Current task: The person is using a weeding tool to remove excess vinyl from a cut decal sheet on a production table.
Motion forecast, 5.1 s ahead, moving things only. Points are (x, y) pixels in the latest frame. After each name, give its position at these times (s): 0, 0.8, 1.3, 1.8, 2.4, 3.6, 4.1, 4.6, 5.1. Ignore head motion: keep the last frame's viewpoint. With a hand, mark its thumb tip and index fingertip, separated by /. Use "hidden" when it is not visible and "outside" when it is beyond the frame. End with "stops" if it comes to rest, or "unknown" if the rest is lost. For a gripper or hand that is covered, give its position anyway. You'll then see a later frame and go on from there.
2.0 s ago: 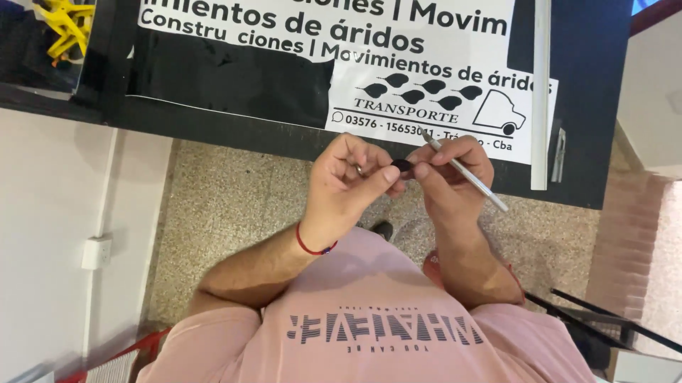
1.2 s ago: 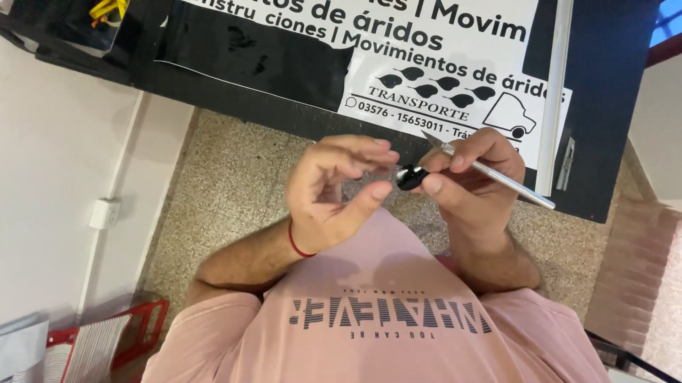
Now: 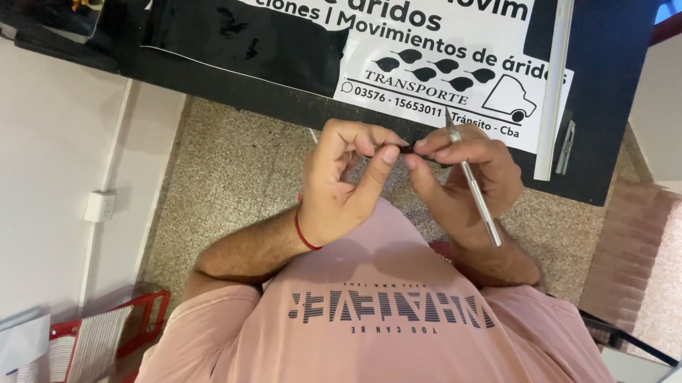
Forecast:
silver craft knife: (472, 183) (481, 175) (472, 183) (475, 163) (480, 154) (458, 152) (456, 163) (456, 180) (441, 182)
rounded black vinyl scrap: (406, 150) (416, 140) (418, 142) (407, 134) (367, 121) (400, 147) (384, 114) (378, 104) (380, 102)
tiny curved black vinyl phone icon: hidden hidden hidden (418, 139) (427, 135) (419, 128) (410, 150) (398, 138) (396, 138)
left hand: (390, 148)/(370, 152) (403, 153)/(391, 183) (408, 150)/(394, 183) (391, 130)/(371, 144) (355, 122)/(351, 110) (396, 156)/(399, 149) (404, 161)/(378, 112) (394, 145)/(373, 102) (396, 144)/(374, 99)
right hand: (407, 157)/(437, 158) (416, 157)/(447, 157) (416, 153)/(443, 162) (421, 141)/(450, 144) (437, 137)/(456, 134) (417, 151)/(441, 134) (417, 155)/(437, 149) (466, 186)/(425, 157) (427, 179)/(438, 175)

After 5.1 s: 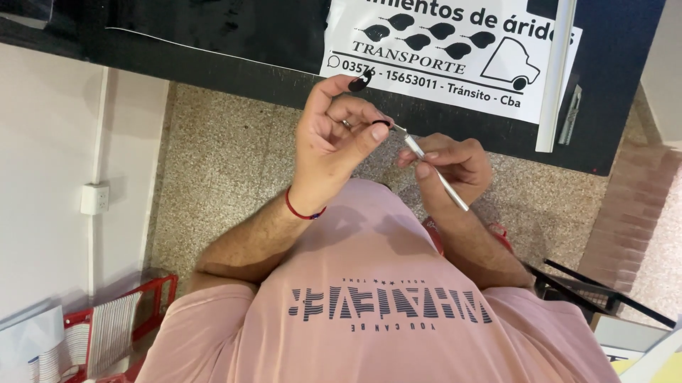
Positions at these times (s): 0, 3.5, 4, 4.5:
rounded black vinyl scrap: (360, 82) (350, 74) (346, 70) (341, 60)
tiny curved black vinyl phone icon: (380, 122) hidden (337, 58) (336, 54)
left hand: (381, 129)/(355, 78) (361, 91)/(349, 75) (365, 89)/(347, 71) (359, 81)/(341, 62)

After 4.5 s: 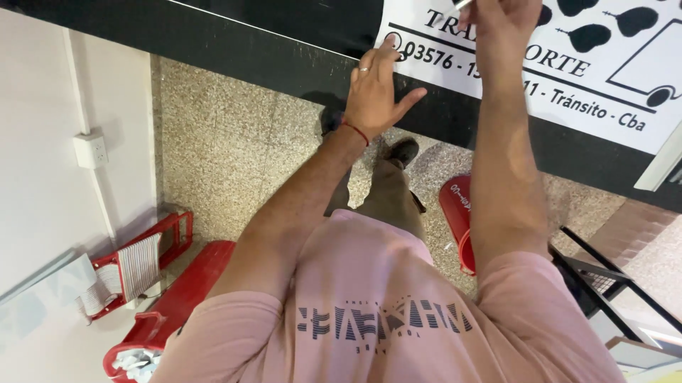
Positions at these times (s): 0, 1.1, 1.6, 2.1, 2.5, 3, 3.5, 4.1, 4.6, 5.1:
silver craft knife: hidden (542, 260) (508, 306) (511, 307) (513, 333) outside outside outside outside outside
rounded black vinyl scrap: (401, 55) (512, 235) hidden hidden hidden hidden hidden hidden hidden hidden
left hand: (423, 94)/(400, 57) (486, 238)/(489, 223) (512, 268)/(520, 264) (550, 319)/(553, 317) (560, 335)/(562, 333) outside outside outside outside outside

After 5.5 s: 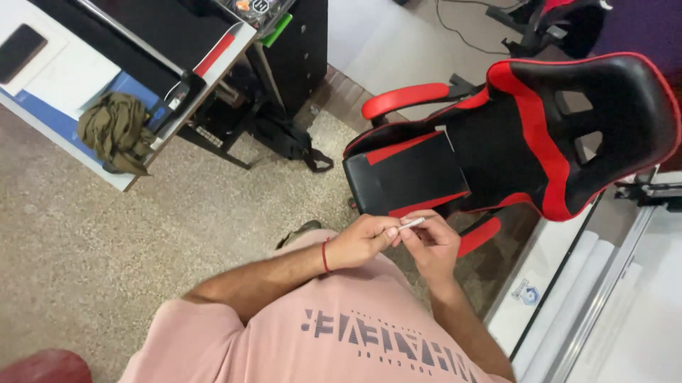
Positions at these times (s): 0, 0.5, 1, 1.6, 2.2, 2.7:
silver craft knife: (408, 226) (385, 229) (180, 272) outside outside outside
left hand: (399, 225)/(397, 244) (377, 232)/(385, 251) (176, 277)/(193, 292) outside outside outside
right hand: (403, 227)/(406, 224) (380, 235)/(382, 230) (178, 280)/(188, 270) outside outside outside

